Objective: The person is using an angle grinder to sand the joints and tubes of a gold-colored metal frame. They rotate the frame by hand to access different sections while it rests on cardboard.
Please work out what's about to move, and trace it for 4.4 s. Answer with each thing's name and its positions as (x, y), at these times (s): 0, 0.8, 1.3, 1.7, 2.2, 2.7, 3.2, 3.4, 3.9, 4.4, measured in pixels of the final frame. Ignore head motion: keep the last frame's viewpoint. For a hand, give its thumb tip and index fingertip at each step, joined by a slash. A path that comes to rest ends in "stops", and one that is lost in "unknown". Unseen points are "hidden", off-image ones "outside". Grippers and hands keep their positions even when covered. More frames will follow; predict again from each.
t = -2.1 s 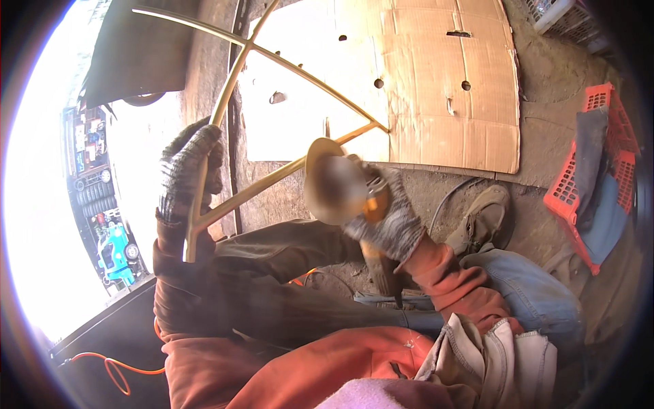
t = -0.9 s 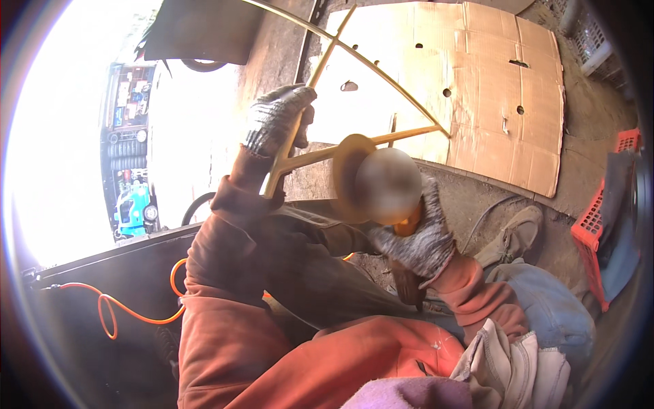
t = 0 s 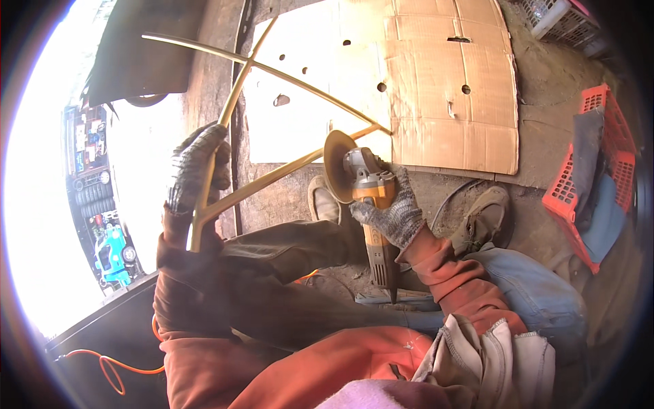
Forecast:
gold metal tube frame: (315, 91) (303, 95) (317, 97) (305, 102) (296, 103) (298, 102) (301, 102) (303, 102) (306, 102) (305, 110)
orange and gray angle grinder: (373, 192) (349, 221) (371, 201) (386, 184) (326, 238) (320, 254) (313, 260) (336, 236) (338, 235) (307, 254)
left hand: (219, 129)/(226, 134) (220, 128)/(224, 137) (220, 132)/(218, 147) (217, 135)/(220, 143) (223, 131)/(228, 149) (220, 131)/(228, 147) stops
right hand: (353, 208)/(373, 164) (334, 238)/(340, 185) (344, 214)/(355, 171) (369, 192)/(390, 162) (309, 270)/(321, 198) (299, 282)/(313, 211) (302, 278)/(315, 210) (313, 259)/(331, 196) (312, 267)/(321, 203) (293, 272)/(293, 224)

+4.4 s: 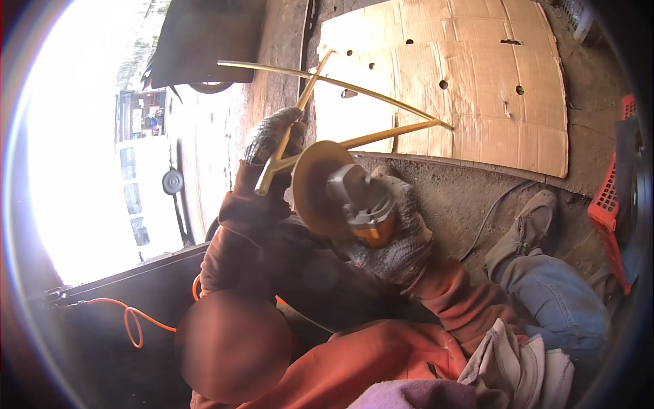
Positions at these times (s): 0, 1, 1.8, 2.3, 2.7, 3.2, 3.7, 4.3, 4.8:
gold metal tube frame: (375, 95) (381, 91) (390, 90) (382, 88) (378, 92) (378, 90) (384, 88) (391, 91) (387, 87)
orange and gray angle grinder: (370, 223) (399, 203) (442, 179) (400, 205) (398, 206) (395, 210) (394, 215) (432, 175) (430, 183)
left hand: (296, 112)/(302, 119) (289, 116)/(293, 115) (287, 102)/(296, 106) (288, 105)/(296, 107) (290, 106)/(295, 111) (291, 103)/(297, 108) (293, 112)/(298, 106) (291, 100)/(296, 105) (285, 103)/(296, 101)
right hand: (353, 239)/(361, 191) (376, 226)/(402, 170) (424, 181)/(443, 156) (373, 224)/(390, 173) (366, 232)/(387, 172) (363, 236)/(388, 175) (363, 238)/(385, 178) (417, 178)/(437, 153) (418, 184)/(429, 157)

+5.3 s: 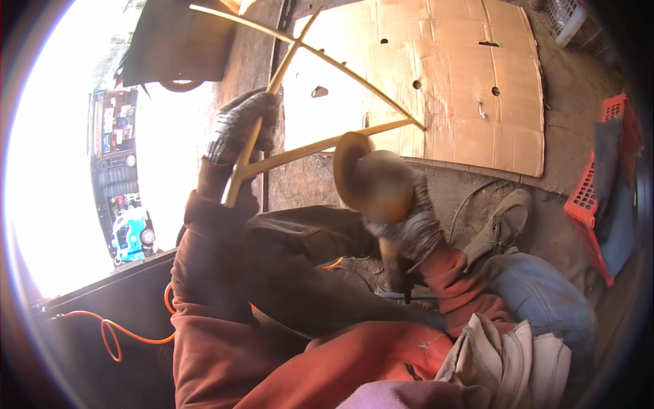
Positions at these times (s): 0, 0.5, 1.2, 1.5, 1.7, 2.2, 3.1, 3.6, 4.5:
gold metal tube frame: (356, 77) (368, 62) (397, 53) (411, 66) (408, 68) (408, 70) (370, 40) (406, 63) (371, 64)
orange and gray angle grinder: (389, 204) (362, 234) (390, 218) (386, 221) (383, 220) (380, 217) (523, 316) (469, 315) (409, 387)
left hand: (265, 98)/(273, 101) (295, 86)/(303, 82) (333, 113)/(340, 82) (343, 126)/(352, 97) (344, 128)/(353, 100) (346, 125)/(353, 96) (387, 58)/(400, 69) (415, 100)/(428, 99) (388, 83)/(406, 94)
right hand: (369, 220)/(388, 167) (340, 257)/(363, 188) (373, 249)/(383, 177) (374, 252)/(377, 175) (367, 252)/(370, 168) (367, 251)/(362, 170) (492, 344)/(559, 222) (441, 345)/(482, 231) (393, 393)/(417, 329)

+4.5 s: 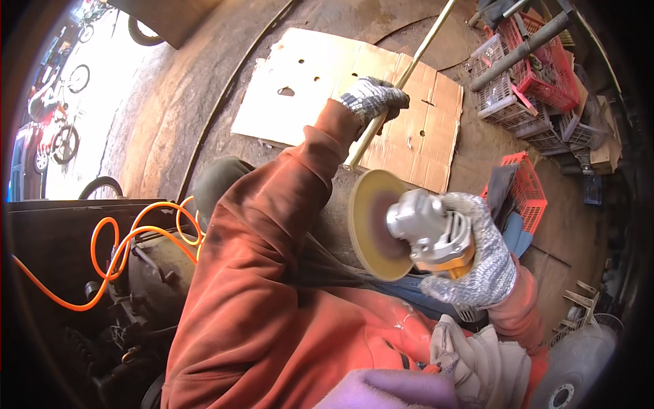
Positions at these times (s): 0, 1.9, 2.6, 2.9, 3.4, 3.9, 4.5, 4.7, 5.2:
gold metal tube frame: (399, 87) (358, 96) (374, 98) (346, 122) (341, 110) (367, 82) (374, 92) (382, 90) (384, 87)
orange and gray angle grinder: (445, 256) (526, 273) (516, 261) (509, 263) (460, 210) (400, 200) (353, 190) (342, 191) (351, 175)
left hand: (404, 100)/(408, 110) (355, 70)/(328, 62) (375, 56)/(367, 79) (368, 86)/(358, 102) (367, 80)/(353, 88) (386, 36)/(374, 45) (397, 59)/(386, 66) (404, 62)/(391, 70) (399, 67)/(387, 73)
right hand: (425, 283)/(446, 202) (505, 230)/(500, 209) (486, 221)/(494, 192) (476, 223)/(490, 192) (453, 217)/(462, 179) (389, 215)/(398, 178) (337, 208)/(331, 176) (332, 208)/(326, 176) (346, 187)/(349, 156)

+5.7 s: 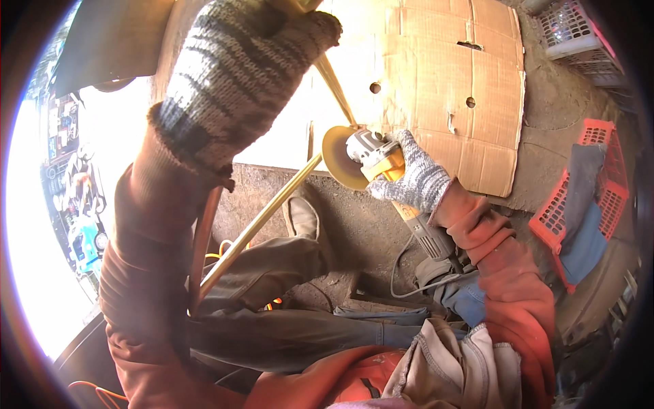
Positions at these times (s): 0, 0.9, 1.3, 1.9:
gold metal tube frame: (333, 84) (326, 91) (330, 95) (347, 86)
orange and gray angle grinder: (386, 168) (394, 171) (380, 193) (338, 258)
left hand: (333, 19)/(323, 28) (305, 42)/(305, 31) (347, 8)/(337, 19) (370, 0)/(371, 6)
right hand: (369, 193)/(376, 139) (375, 186)/(386, 141) (367, 208)/(371, 165) (316, 286)/(287, 240)

